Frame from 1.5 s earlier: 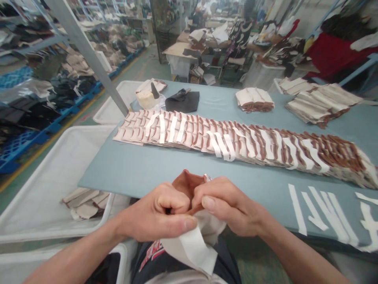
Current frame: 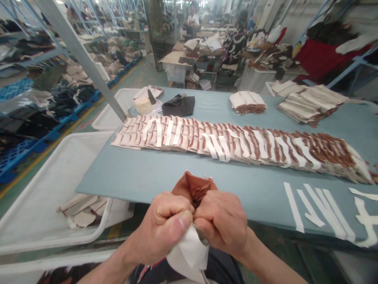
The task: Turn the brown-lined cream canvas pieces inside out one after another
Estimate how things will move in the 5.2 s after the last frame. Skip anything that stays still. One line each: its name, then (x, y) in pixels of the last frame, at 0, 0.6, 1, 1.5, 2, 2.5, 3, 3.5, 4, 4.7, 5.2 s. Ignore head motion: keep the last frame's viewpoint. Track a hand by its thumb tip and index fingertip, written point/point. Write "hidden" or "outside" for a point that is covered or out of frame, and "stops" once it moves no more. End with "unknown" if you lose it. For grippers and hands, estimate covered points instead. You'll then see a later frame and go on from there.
brown-lined cream canvas piece: (191, 227) (178, 219) (194, 215) (193, 219) (198, 228) (194, 236) (189, 226) (187, 226) (183, 226) (182, 226) (179, 228)
left hand: (196, 214)/(168, 230) (155, 189)/(130, 205) (180, 186)/(178, 183) (187, 186)/(192, 194) (185, 195)/(182, 206) (188, 196)/(177, 213) (187, 199)/(174, 215) (187, 198)/(172, 214) (185, 204)/(177, 219) (183, 204)/(185, 217) (176, 205)/(178, 212)
right hand: (199, 224)/(199, 231) (206, 197)/(207, 202) (200, 195)/(205, 200) (196, 188)/(205, 194) (194, 196)/(200, 202) (196, 201)/(202, 208) (202, 199)/(203, 202) (200, 200)/(201, 203) (199, 202)/(199, 204) (195, 201)/(197, 206) (193, 201)/(192, 207)

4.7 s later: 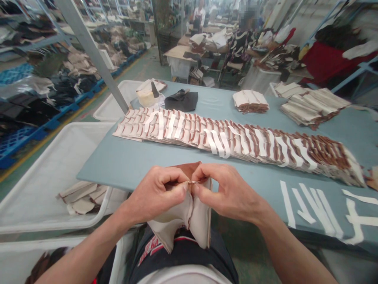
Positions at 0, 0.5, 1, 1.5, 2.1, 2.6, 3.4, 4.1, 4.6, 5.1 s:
brown-lined cream canvas piece: (183, 207) (180, 209) (184, 203) (194, 217) (196, 211) (186, 208) (188, 203) (196, 197) (198, 200) (201, 199)
left hand: (184, 187)/(186, 199) (178, 189)/(179, 195) (176, 184)/(171, 197) (184, 188)/(189, 195) (182, 187)/(188, 185) (181, 180)/(167, 193) (171, 177)/(163, 187) (184, 178)/(189, 184) (191, 176)/(189, 189) (191, 172)/(185, 186)
right hand: (195, 186)/(197, 190) (194, 186)/(192, 191) (193, 190)/(196, 193) (200, 196)/(206, 197) (200, 190)/(199, 193) (195, 184)/(193, 192) (210, 167)/(212, 176) (202, 178)/(200, 182) (202, 181)/(203, 184) (202, 173)/(201, 178)

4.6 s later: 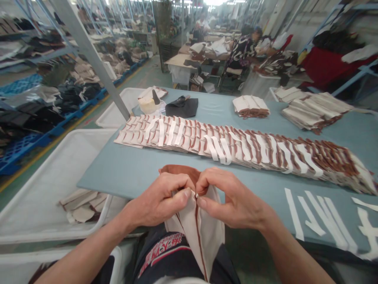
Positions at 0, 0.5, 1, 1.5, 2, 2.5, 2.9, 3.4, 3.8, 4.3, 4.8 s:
brown-lined cream canvas piece: (197, 217) (200, 215) (198, 216) (193, 214) (188, 212) (195, 209) (193, 210) (194, 212) (192, 211) (194, 208) (193, 205)
left hand: (190, 191)/(187, 203) (189, 185)/(183, 200) (193, 184)/(183, 200) (201, 191)/(187, 198) (191, 195)/(188, 206) (187, 186)/(187, 196) (192, 188)/(188, 200) (192, 193)/(184, 205) (186, 188)/(182, 200) (187, 184)/(185, 196) (187, 181)/(185, 193)
right hand: (200, 195)/(202, 199) (201, 186)/(200, 192) (199, 186)/(203, 192) (195, 181)/(203, 190) (202, 184)/(198, 185) (196, 182)/(195, 190) (201, 180)/(200, 190) (196, 186)/(201, 196) (192, 188)/(192, 190) (195, 184)/(193, 188) (197, 181)/(196, 188)

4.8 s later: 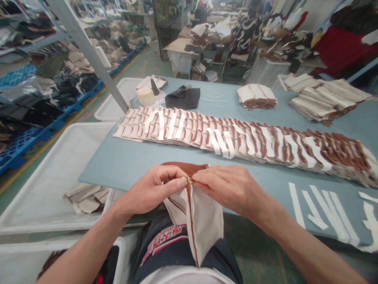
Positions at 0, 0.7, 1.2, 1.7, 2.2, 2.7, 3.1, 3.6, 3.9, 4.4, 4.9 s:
brown-lined cream canvas piece: (195, 207) (196, 209) (196, 214) (195, 220) (194, 222) (195, 226) (195, 232) (193, 237) (192, 237) (192, 239) (198, 238)
left hand: (188, 180)/(186, 192) (194, 188)/(182, 191) (191, 200)/(180, 203) (194, 203)/(181, 208) (199, 207)/(183, 211) (196, 216)/(186, 219) (193, 219)/(185, 225) (186, 217)/(177, 230) (180, 212)/(183, 220) (184, 210)/(188, 215) (179, 213)/(193, 218)
right hand: (198, 181)/(198, 188) (203, 174)/(202, 185) (203, 186)/(201, 190) (200, 193)/(197, 198) (205, 197)/(204, 204) (208, 196)/(202, 201) (205, 208)/(205, 215) (202, 213)/(203, 220) (201, 207)/(201, 213) (202, 215)/(203, 217) (199, 211)/(203, 215)

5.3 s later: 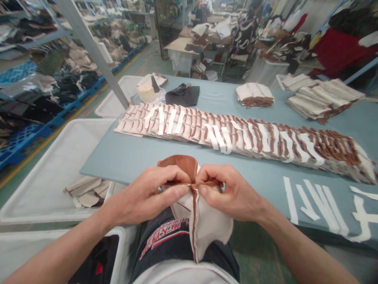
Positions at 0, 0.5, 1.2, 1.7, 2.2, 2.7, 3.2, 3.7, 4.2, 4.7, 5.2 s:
brown-lined cream canvas piece: (196, 207) (194, 204) (192, 200) (190, 201) (177, 206) (182, 201) (185, 198) (183, 193) (183, 192) (183, 189) (184, 184)
left hand: (184, 185)/(187, 192) (194, 191)/(184, 204) unknown
right hand: (204, 192)/(205, 196) (205, 188)/(204, 197) (203, 188)/(204, 196) (197, 197)/(206, 198) (191, 198)/(199, 202) (193, 190)/(199, 195) (199, 192)/(204, 198) (195, 183)/(197, 191) (187, 189)/(200, 195) (185, 187)/(197, 193) (199, 185)/(201, 190)

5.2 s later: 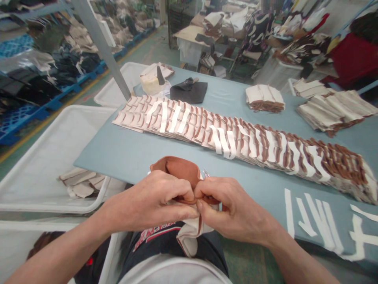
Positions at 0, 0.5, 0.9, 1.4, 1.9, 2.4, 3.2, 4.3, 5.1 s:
brown-lined cream canvas piece: (188, 204) (184, 201) (183, 195) (183, 193) (178, 194) (169, 194) (165, 197) (179, 183) (172, 174)
left hand: (192, 205)/(184, 212) (195, 193)/(182, 197) (179, 180)/(168, 189) (185, 180)/(167, 190) (155, 166)/(145, 182) (169, 172)/(167, 176) (170, 168)/(163, 180) (180, 155)/(165, 168) (174, 154)/(172, 167)
right hand: (205, 206)/(207, 214) (201, 198)/(199, 206) (202, 185)/(202, 191) (196, 181)/(196, 189) (197, 169)/(200, 172) (173, 171)/(176, 163) (177, 172)/(182, 172) (183, 149)/(185, 153) (179, 158)/(178, 164)

